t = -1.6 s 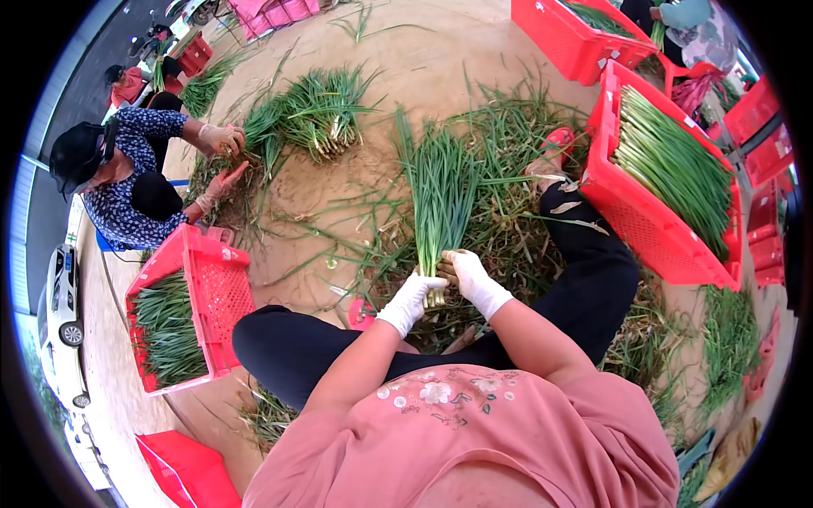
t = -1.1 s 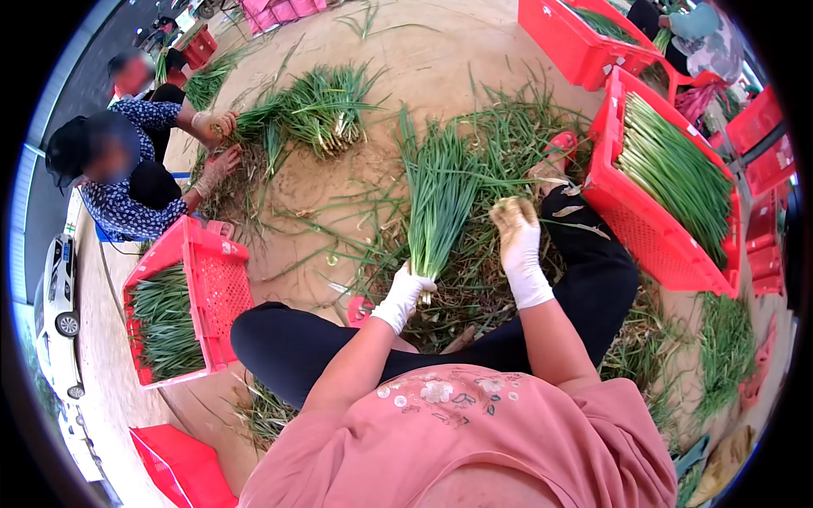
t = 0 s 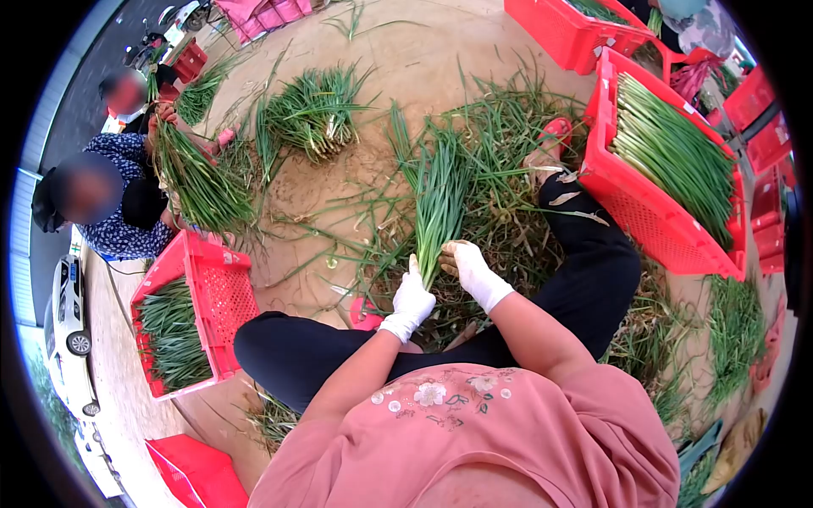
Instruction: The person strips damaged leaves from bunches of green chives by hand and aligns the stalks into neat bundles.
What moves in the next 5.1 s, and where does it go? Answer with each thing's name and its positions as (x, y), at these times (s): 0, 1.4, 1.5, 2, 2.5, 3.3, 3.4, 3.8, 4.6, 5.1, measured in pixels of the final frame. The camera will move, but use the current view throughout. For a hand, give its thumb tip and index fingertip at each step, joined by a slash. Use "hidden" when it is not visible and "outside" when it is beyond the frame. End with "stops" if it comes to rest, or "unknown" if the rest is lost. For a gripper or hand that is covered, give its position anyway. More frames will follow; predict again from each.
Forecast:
bunch of green chives: (438, 213) (338, 205) (322, 190) (376, 178) (420, 205) (410, 208) stops
left hand: (424, 294)/(409, 255) (283, 297)/(286, 241) (282, 294)/(271, 233) (367, 268)/(339, 221) (404, 293)/(387, 250) (401, 291)/(383, 249) (402, 289)/(390, 252) (399, 281)/(391, 251) (405, 266)/(403, 259) (391, 268)/(394, 267)
right hand: (446, 246)/(446, 243) (532, 181)/(536, 180) (497, 206)/(501, 203) (381, 234)/(385, 241) (454, 203)/(457, 203) (409, 247)/(405, 234) (410, 250)/(408, 239) (426, 302)/(420, 300) (412, 250)/(413, 258) (511, 176)/(504, 178)

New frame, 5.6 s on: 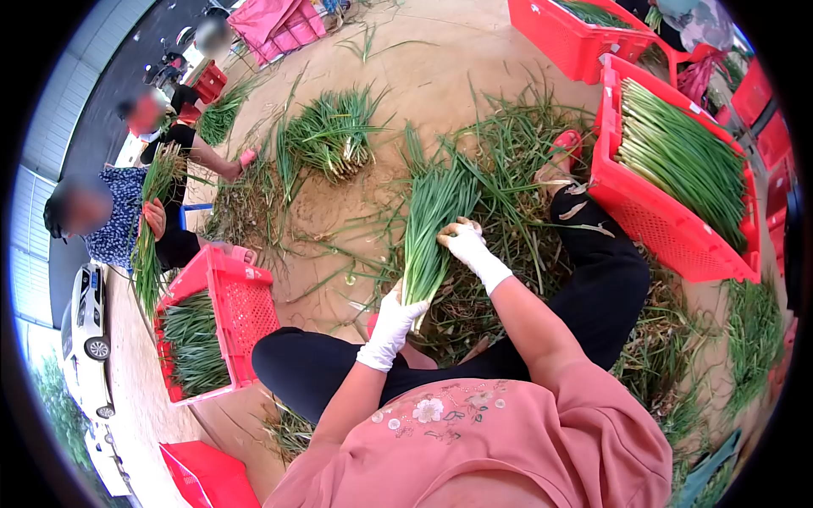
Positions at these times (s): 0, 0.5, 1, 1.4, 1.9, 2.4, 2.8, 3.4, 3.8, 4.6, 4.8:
bunch of green chives: (432, 231) (440, 222) (445, 241) (440, 239) (437, 243) (410, 230) (387, 218) (420, 208) (452, 204) (490, 204) (499, 201)
left hand: (428, 305)/(419, 277) (438, 316)/(418, 272) (438, 291)/(447, 290) (436, 293)/(447, 290) (441, 305)/(461, 297) (417, 258)/(424, 246) (417, 247)/(406, 235) (437, 248)/(428, 233) (444, 261)/(443, 245) (463, 264)/(465, 248) (470, 247)/(467, 224)
right hand: (438, 242)/(440, 237) (424, 253)/(426, 246) (455, 258)/(449, 261) (453, 268)/(443, 269) (438, 265)/(420, 273) (427, 297)/(417, 267) (412, 308)/(418, 256) (448, 280)/(450, 256) (508, 157)/(503, 148) (528, 187)/(526, 187) (546, 180)/(548, 178)

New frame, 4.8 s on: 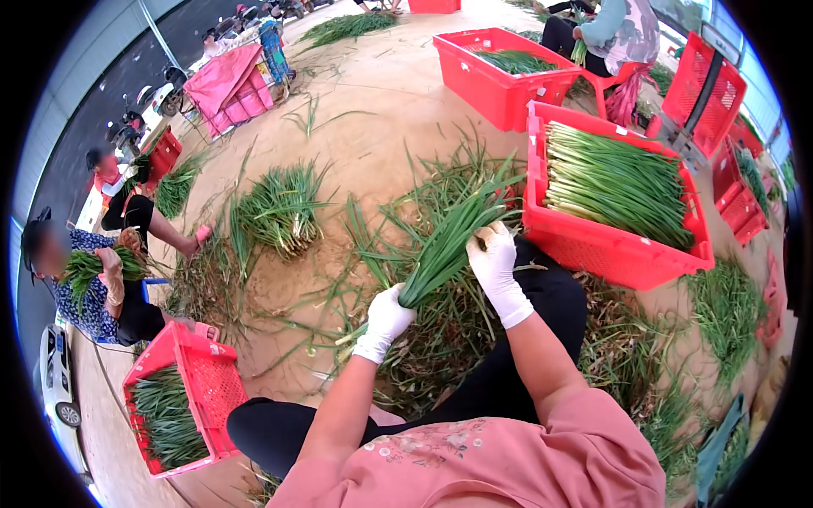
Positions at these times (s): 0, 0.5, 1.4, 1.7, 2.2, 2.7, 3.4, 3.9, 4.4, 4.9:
bunch of green chives: (436, 264) (418, 262) (406, 279) (400, 284) (378, 292) (391, 286) (375, 279) (368, 270) (380, 271) (390, 245)
left hand: (415, 309)/(410, 288) (393, 307)/(384, 287) (371, 315)/(366, 293) (369, 314)/(361, 293) (360, 313)/(355, 292) (377, 311)/(372, 293) (388, 315)/(382, 303) (393, 312)/(383, 291) (405, 303)/(404, 284) (403, 285)/(401, 269)
right hand: (475, 238)/(477, 236) (468, 231)/(459, 220) (477, 225)/(469, 223) (475, 235)/(477, 234) (399, 290)/(399, 279) (406, 288)/(407, 283) (496, 238)/(489, 244) (389, 368)/(387, 348) (391, 324)/(389, 313) (428, 233)/(434, 204)

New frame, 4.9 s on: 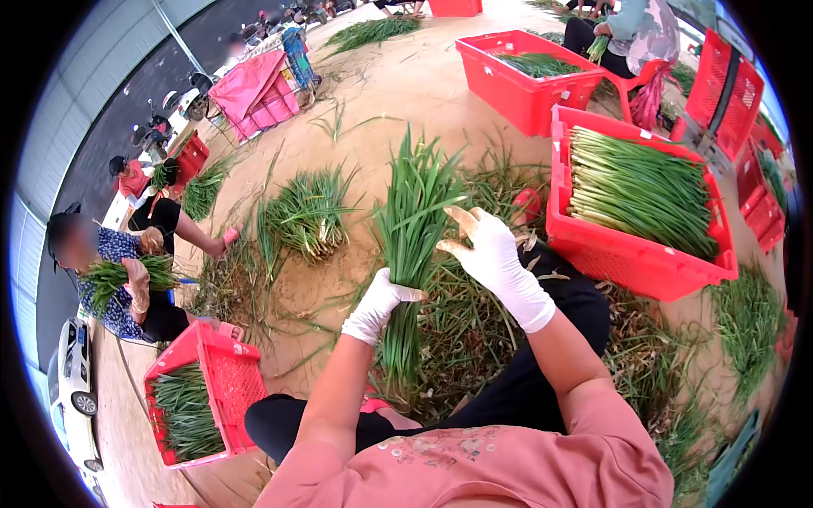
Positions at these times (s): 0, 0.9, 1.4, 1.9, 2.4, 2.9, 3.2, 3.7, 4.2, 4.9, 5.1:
bunch of green chives: (410, 254) (420, 268) (448, 286) (442, 291) (442, 295) (422, 287) (428, 290) (431, 292) (425, 296) (428, 290) (427, 287)
left hand: (422, 295)/(421, 278) (409, 318)/(413, 302) (417, 336)/(423, 322) (413, 338)/(418, 323) (412, 342)/(416, 331) (404, 345)/(412, 323) (405, 346)/(411, 327) (405, 347)/(409, 334) (406, 347)/(413, 328) stops
right hand: (447, 243)/(453, 214) (510, 219)/(513, 216) (498, 234)/(500, 233) (496, 232)/(498, 221) (494, 235)/(495, 235) (509, 230)/(503, 221) (496, 237)/(497, 232) (496, 236)/(499, 229) (464, 259)/(469, 251) (474, 259)/(483, 251) (472, 253)/(480, 239)

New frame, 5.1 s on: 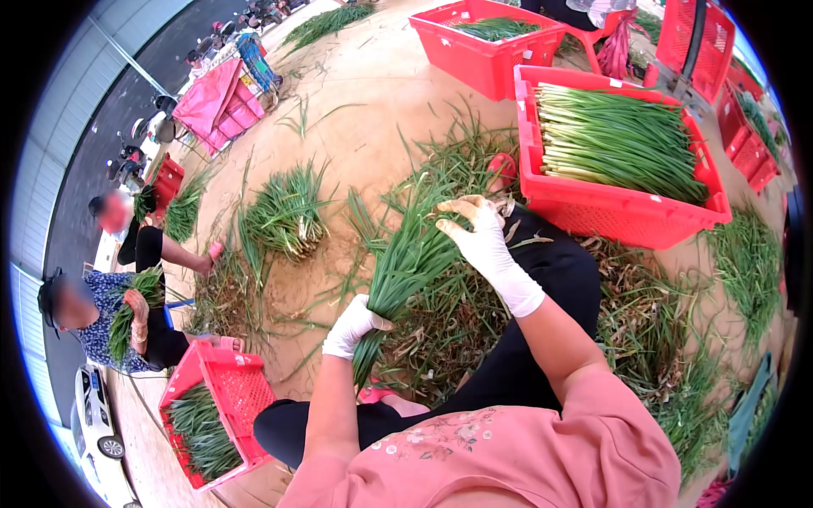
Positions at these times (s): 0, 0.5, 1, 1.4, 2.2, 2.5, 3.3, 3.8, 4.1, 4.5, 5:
bunch of green chives: (404, 269) (407, 269) (398, 272) (394, 266) (389, 252) (391, 258) (379, 261) (373, 261) (366, 260) (375, 262) (390, 263)
left hand: (394, 328)/(397, 310) (392, 330)/(394, 315) (385, 331)/(388, 314) (388, 330)/(393, 305) (393, 314)/(394, 293) (394, 313)/(399, 286) (397, 307)/(399, 282) (398, 306)/(392, 273) (384, 310)/(381, 284) (386, 321)/(384, 284) (389, 328)/(393, 286)
right hand: (442, 228)/(448, 212) (470, 205)/(475, 201) (500, 179)/(502, 184) (440, 225)/(437, 220) (463, 201)/(461, 197) (439, 219)/(438, 207) (408, 234)/(407, 220) (415, 245)/(417, 237) (493, 177)/(497, 166) (436, 170)/(425, 173) (441, 186)/(432, 174)

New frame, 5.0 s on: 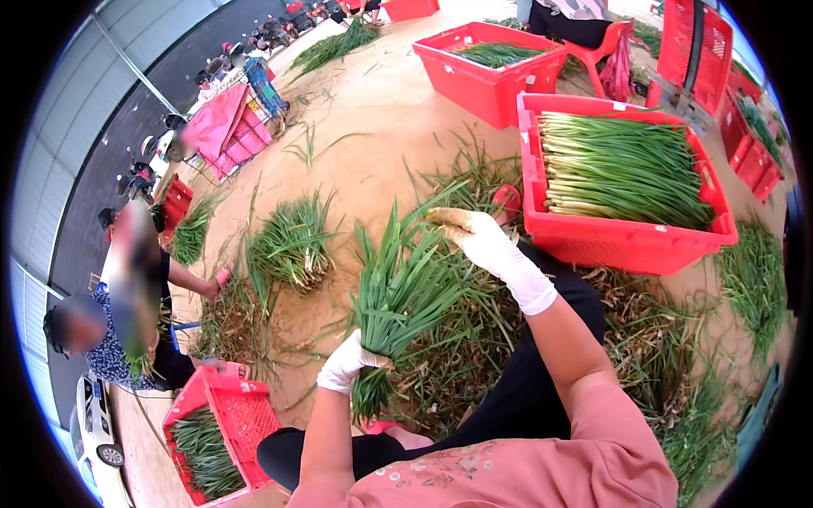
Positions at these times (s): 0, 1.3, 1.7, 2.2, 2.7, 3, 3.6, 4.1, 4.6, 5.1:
bunch of green chives: (391, 309) (382, 310) (383, 311) (360, 313) (365, 314) (362, 307) (352, 311) (351, 311) (351, 310) (333, 325)
left hand: (391, 369)/(395, 328) (389, 368)/(390, 328) (389, 368)/(390, 327) (374, 364)/(372, 329) (378, 368)/(375, 330) (381, 363)/(374, 326) (371, 364)/(365, 332) (368, 363)/(362, 331) (372, 365)/(370, 335) (357, 370)/(351, 342)
right hand: (441, 233)/(432, 220) (438, 258)/(430, 243) (440, 255)/(437, 248) (479, 225)/(471, 222) (465, 230)/(462, 226) (509, 197)/(502, 196) (471, 223)/(471, 228) (496, 204)/(494, 201) (426, 277)/(426, 238) (518, 206)/(532, 194)

